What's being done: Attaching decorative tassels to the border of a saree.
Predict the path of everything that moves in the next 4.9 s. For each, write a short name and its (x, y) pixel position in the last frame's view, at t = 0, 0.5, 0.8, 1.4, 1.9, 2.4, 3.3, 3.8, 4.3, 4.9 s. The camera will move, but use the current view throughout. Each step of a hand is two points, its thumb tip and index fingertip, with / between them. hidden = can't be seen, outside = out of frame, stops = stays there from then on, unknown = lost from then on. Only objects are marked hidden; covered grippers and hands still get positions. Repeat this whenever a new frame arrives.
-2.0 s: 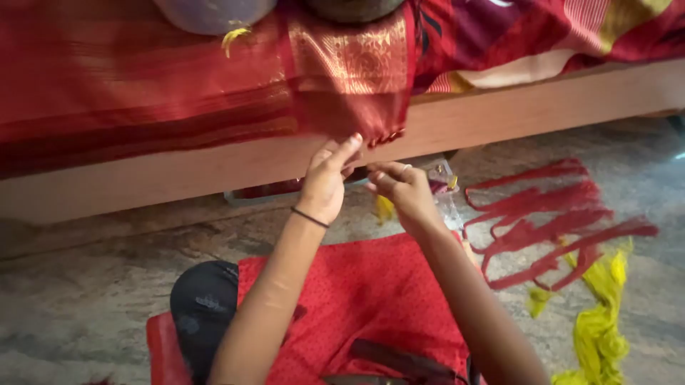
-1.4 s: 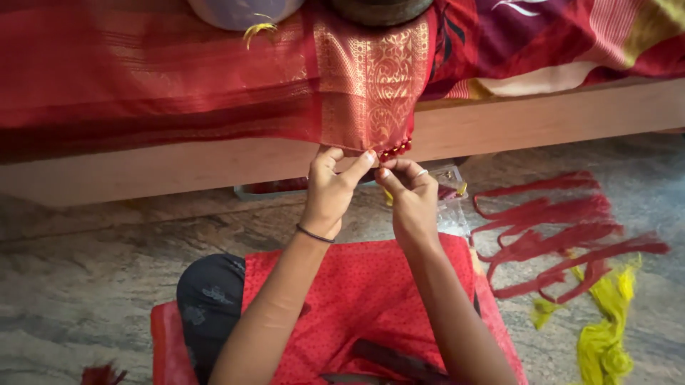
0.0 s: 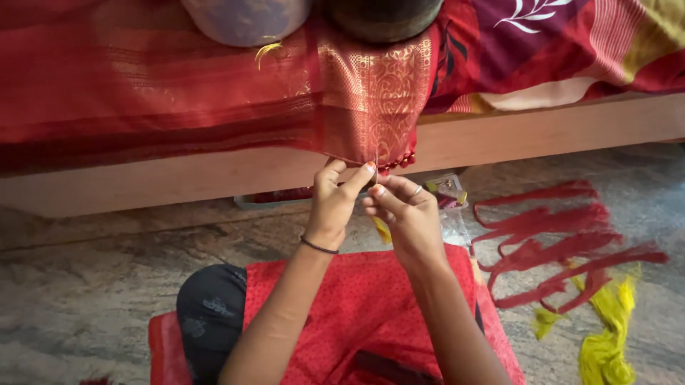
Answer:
red saree with gold border: (342, 105) (348, 112) (351, 103) (345, 106) (348, 105) (352, 103) (345, 114) (358, 118) (352, 114) (349, 109)
yellow thread tassel: (381, 228) (369, 215) (374, 213) (384, 210) (393, 207) (402, 201) (406, 125) (423, 110) (391, 224) (380, 198)
left hand: (367, 166)/(372, 164) (375, 168)/(385, 169) (389, 145)/(391, 170) (381, 145)/(390, 156) (389, 170)/(399, 162) (380, 170)/(395, 170) (370, 167)/(397, 165) (396, 178)/(406, 168) (387, 179)/(372, 179) (374, 180)/(361, 189)
right hand: (379, 189)/(374, 180) (394, 171)/(393, 163) (410, 166)/(401, 169) (404, 167)/(393, 168) (399, 155)/(399, 148) (404, 142)/(404, 141) outside outside (383, 318)/(384, 319) (379, 167)/(375, 159)

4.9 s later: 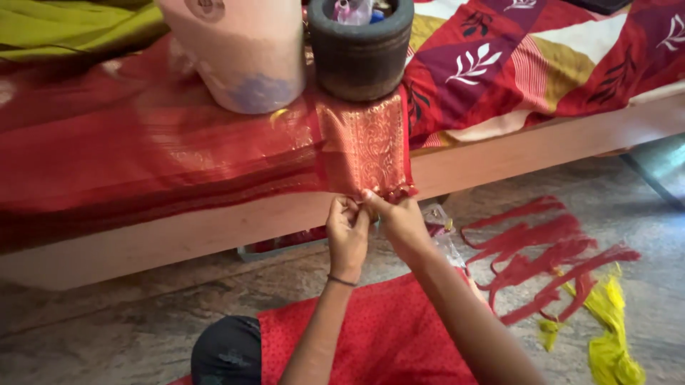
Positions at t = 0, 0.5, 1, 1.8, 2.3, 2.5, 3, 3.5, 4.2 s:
yellow thread tassel: (374, 217) (380, 224) (373, 226) (370, 215) (372, 230) (373, 213) (374, 235) (380, 224) (375, 228)
dark brown comb: hidden hidden hidden outside (396, 210) (395, 228) (409, 211) (429, 221) (416, 350)
left hand: (366, 203)/(356, 212) (377, 208)/(378, 209) (372, 206)/(377, 215) (368, 193)/(375, 197) (367, 196)/(370, 198) (367, 198)/(373, 199) (368, 195)/(375, 198) (373, 200)/(379, 206) (374, 209)/(383, 210)
right hand: (369, 191)/(365, 185) (392, 214)/(385, 209) (378, 220)/(371, 218) outside/(444, 375) (431, 220)/(411, 201) (436, 229)/(414, 214) (445, 222)/(423, 204) (440, 220)/(425, 215) (419, 319)/(415, 317)

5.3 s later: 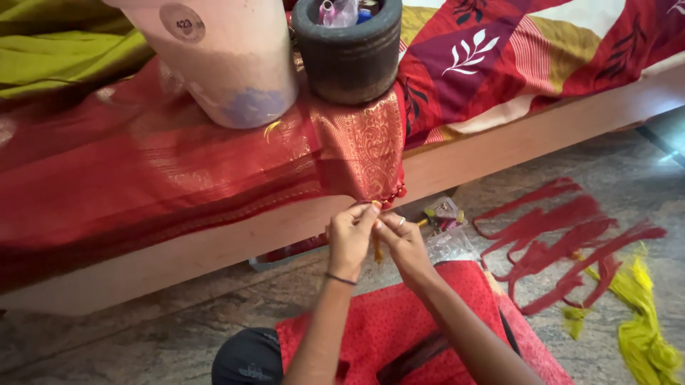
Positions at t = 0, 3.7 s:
yellow thread tassel: (377, 241) (367, 217)
left hand: (377, 207)/(385, 210) (365, 204)/(363, 204)
right hand: (377, 225)/(370, 228) (549, 359)/(542, 357)

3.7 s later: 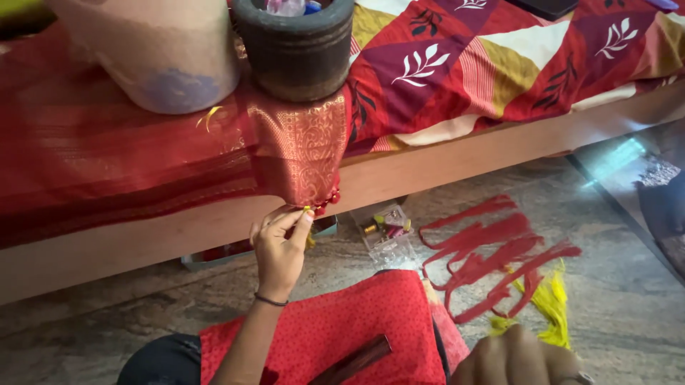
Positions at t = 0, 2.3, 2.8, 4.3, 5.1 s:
yellow thread tassel: (310, 230) (310, 223) (318, 233) hidden (313, 211)
left hand: (309, 215)/(308, 215) (311, 207)/(312, 210) (315, 209)/(325, 208) (314, 216)/(316, 215) (314, 213)/(321, 213)
right hand: (483, 381)/(477, 379) (425, 371)/(426, 365) (326, 204)/(323, 202) (286, 198)/(290, 194) (334, 215)/(327, 205)

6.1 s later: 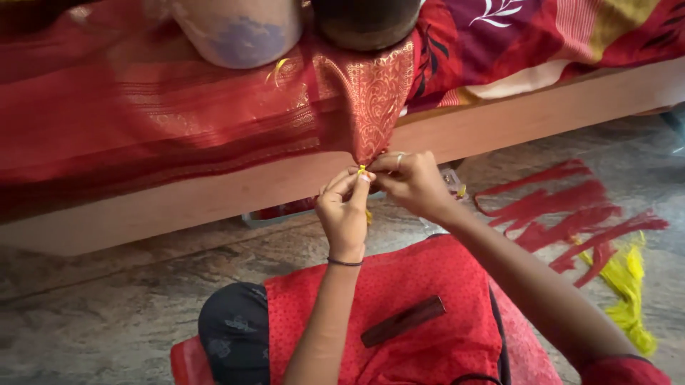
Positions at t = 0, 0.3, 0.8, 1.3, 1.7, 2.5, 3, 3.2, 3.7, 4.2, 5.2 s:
red saree with gold border: (345, 102) (346, 97) (343, 96) (354, 100) (349, 99) (348, 101) (367, 96) (368, 95) (362, 107) (364, 98) (353, 110)
yellow thread tassel: (366, 198) (361, 174) (364, 171) (371, 173) (373, 195) (381, 184) (385, 184) (389, 186) (387, 197) (387, 188) (382, 202)
thin gold thread: hidden hidden hidden (378, 171) (344, 157) (373, 168) hidden hidden hidden (375, 169) (378, 160)
left hand: (365, 175)/(370, 176) (369, 176)/(367, 175) (368, 174)/(368, 173) (375, 175)/(373, 173) (368, 170)/(376, 176) (379, 179)/(373, 173) (376, 161)/(375, 159) (375, 165)/(377, 162) (380, 175)/(377, 169) (365, 164)/(369, 166) (381, 176)/(381, 172)
right hand: (373, 177)/(370, 165) (392, 181)/(382, 173) (377, 172)/(367, 162) (401, 183)/(385, 171) (387, 179)/(384, 170) (383, 161)/(379, 164) (392, 171)/(391, 172) (387, 170)/(390, 168) (382, 176)/(381, 165) (394, 172)/(392, 170) (396, 172)/(396, 172)

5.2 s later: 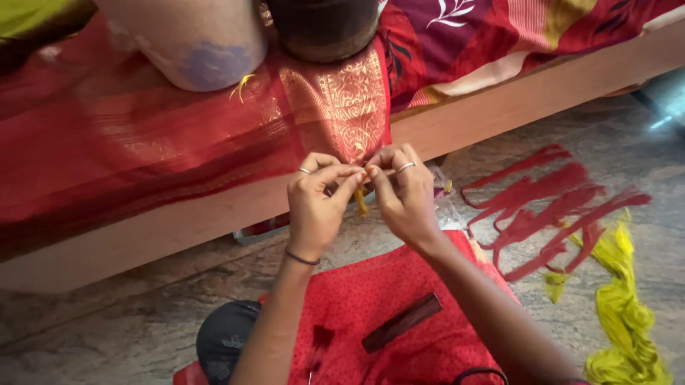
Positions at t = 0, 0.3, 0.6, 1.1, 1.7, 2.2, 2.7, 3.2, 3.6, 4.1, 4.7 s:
red saree with gold border: (319, 109) (325, 97) (334, 92) (325, 96) (319, 97) (321, 102) (350, 87) (373, 99) stops
yellow thread tassel: (361, 198) (364, 192) (368, 192) (367, 188) (361, 179) (374, 194) (380, 182) (376, 169) (381, 181) (369, 176) (377, 186)
large black-handled scissors: (471, 379) (471, 379) (471, 379) (471, 379) (471, 379) (471, 379) (471, 379) (445, 384) (453, 362) (461, 236) (449, 226)
thin gold thread: (353, 157) (353, 153) (354, 154) (357, 155) (360, 157) (363, 159) (365, 162) (367, 164) (369, 159) (356, 161) (359, 165)
left hand: (358, 172)/(358, 169) (350, 155)/(349, 153) (355, 158)/(351, 152) (355, 154)/(355, 150) (351, 157)/(348, 156) (361, 153)/(377, 164) (364, 144)/(374, 160) (387, 168)/(361, 169) (368, 165)/(363, 167) (347, 165)/(351, 168) (350, 168)/(352, 171)
right hand: (372, 167)/(373, 168) (364, 153)/(371, 143) (369, 153)/(364, 146) (370, 164)/(370, 155) (370, 163)/(371, 162) (383, 152)/(384, 143) (389, 143)/(391, 141) outside outside/(490, 365) (484, 281)/(492, 285) (466, 261)/(482, 270)

